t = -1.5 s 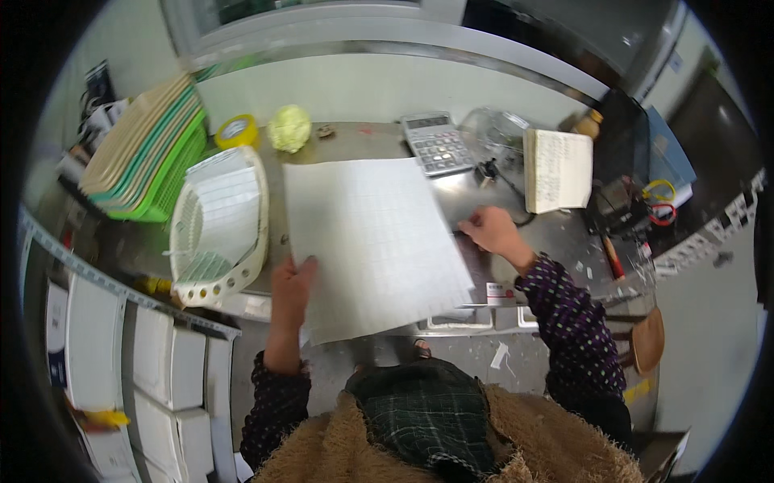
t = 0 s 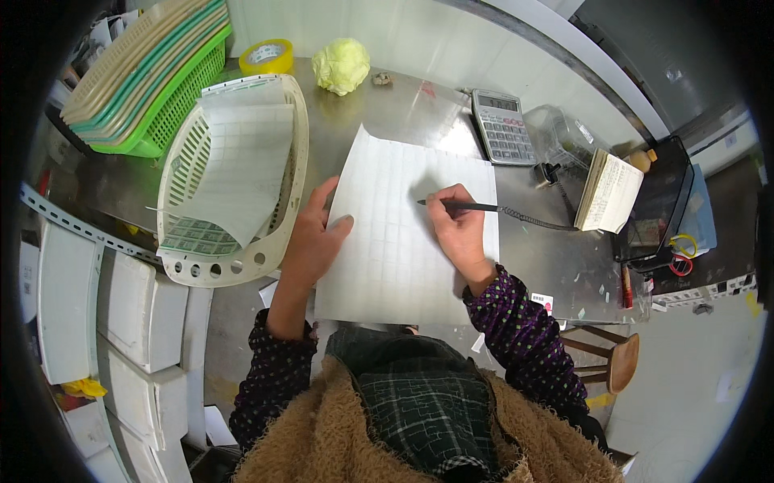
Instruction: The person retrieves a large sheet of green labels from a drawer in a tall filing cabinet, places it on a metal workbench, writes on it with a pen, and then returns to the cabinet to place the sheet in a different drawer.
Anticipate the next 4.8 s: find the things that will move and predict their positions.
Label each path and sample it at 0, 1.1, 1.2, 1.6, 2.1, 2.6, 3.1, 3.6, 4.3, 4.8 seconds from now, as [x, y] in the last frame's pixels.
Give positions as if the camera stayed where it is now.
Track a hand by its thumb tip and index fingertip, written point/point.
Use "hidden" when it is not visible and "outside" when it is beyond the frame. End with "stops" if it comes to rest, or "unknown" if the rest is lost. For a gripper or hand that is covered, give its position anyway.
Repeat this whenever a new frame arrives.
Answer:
large white-backed sheet of green labels: [405, 232] [403, 228] [403, 226] [402, 227] [402, 227] [402, 228] [405, 230] [408, 229] [394, 217] [402, 223]
black pen with coiled cord: [460, 205] [464, 218] [460, 218] [456, 225] [467, 224] [468, 230] [501, 208] [493, 201] [470, 190] [483, 189]
left hand: [346, 221]/[335, 183] [349, 223]/[350, 202] [350, 222]/[351, 202] [352, 221]/[352, 202] [351, 222]/[351, 204] [351, 222]/[350, 201] [344, 213]/[333, 179] [343, 211]/[331, 178] [332, 207]/[322, 178] [347, 215]/[334, 180]
right hand: [429, 201]/[432, 203] [435, 210]/[440, 216] [432, 213]/[438, 219] [431, 219]/[436, 225] [439, 216]/[447, 223] [438, 226]/[453, 233] [482, 179]/[476, 176] [483, 177]/[481, 173] [468, 185]/[479, 171] [475, 183]/[490, 166]

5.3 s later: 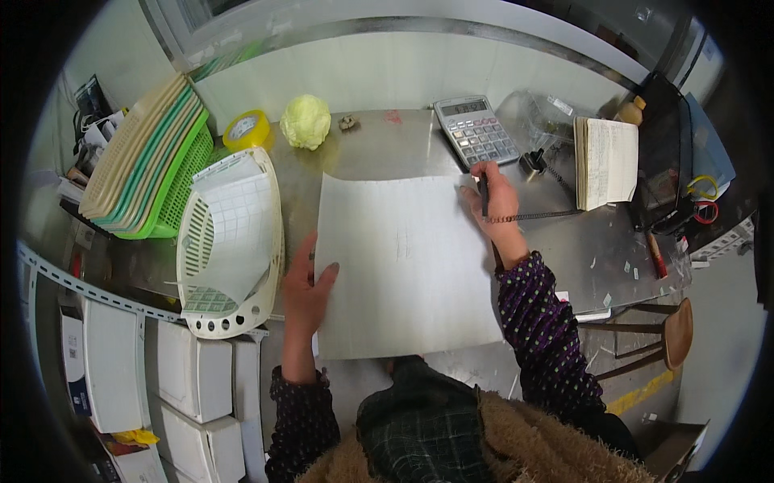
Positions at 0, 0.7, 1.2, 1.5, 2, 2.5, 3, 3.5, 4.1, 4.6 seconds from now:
large white-backed sheet of green labels: [405, 266] [404, 269] [404, 267] [405, 267] [402, 310] [436, 364] [469, 374] [461, 357] [451, 357] [449, 358]
black pen with coiled cord: [484, 193] [482, 192] [492, 190] [493, 191] [554, 261] [528, 205] [461, 204] [456, 207] [463, 211] [468, 218]
left hand: [333, 268]/[313, 234] [328, 272]/[310, 240] [327, 269]/[310, 237] [331, 267]/[310, 233] [348, 272]/[329, 237] [330, 339]/[331, 332] [362, 371]/[363, 360] [370, 380]/[366, 370] [373, 379]/[367, 369] [373, 374]/[368, 367]
right hand: [468, 189]/[476, 172] [474, 184]/[474, 172] [479, 186]/[485, 173] [477, 185]/[483, 171] [558, 302]/[557, 281] [561, 202]/[513, 224] [435, 210]/[428, 208] [426, 215]/[429, 215] [435, 216]/[439, 217] [438, 221]/[443, 224]

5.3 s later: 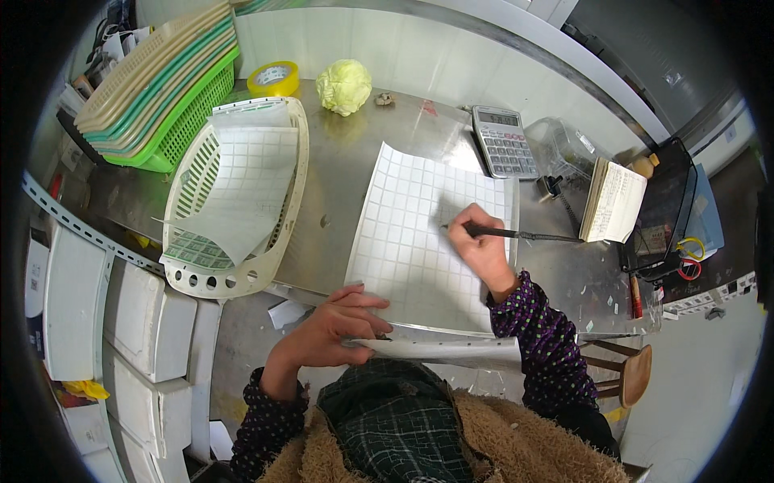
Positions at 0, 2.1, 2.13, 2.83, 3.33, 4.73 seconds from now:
large white-backed sheet of green labels: [441, 353] [433, 240] [433, 240] [444, 265] [461, 156] [484, 274]
black pen with coiled cord: [481, 229] [560, 218] stops
left hand: [371, 359]/[362, 350] [362, 226]/[337, 208] [361, 223]/[334, 204] [377, 224]/[366, 221] [343, 157]/[331, 143] [387, 272]/[376, 245]
right hand: [454, 226]/[460, 231] [443, 193]/[457, 169] [444, 194]/[457, 169] [464, 200]/[468, 160] [548, 187]/[544, 156] [533, 317]/[550, 302]

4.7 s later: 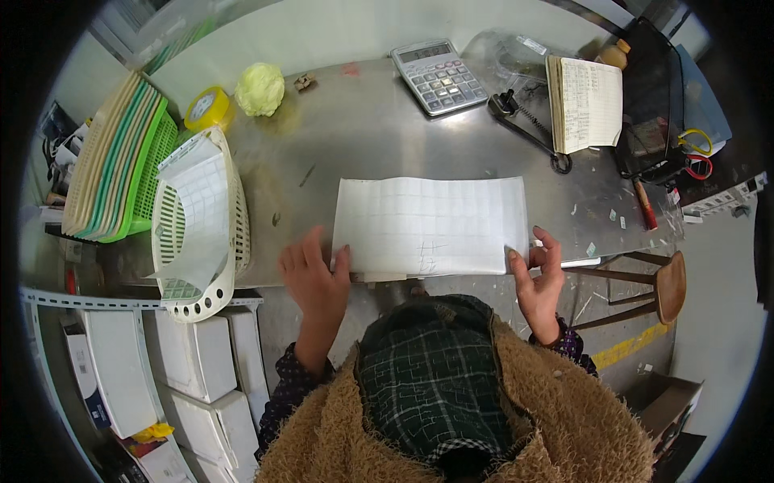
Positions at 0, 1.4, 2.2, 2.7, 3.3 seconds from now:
large white-backed sheet of green labels: [431, 227] [103, 128] [187, 165] [173, 164] hidden
left hand: [346, 249]/[327, 228] [104, 285]/[84, 264] [230, 229]/[227, 204] [214, 214]/[200, 196] unknown
right hand: [516, 254]/[533, 232] [328, 40]/[303, 18] outside [505, 424]/[514, 411] [611, 394]/[613, 384]

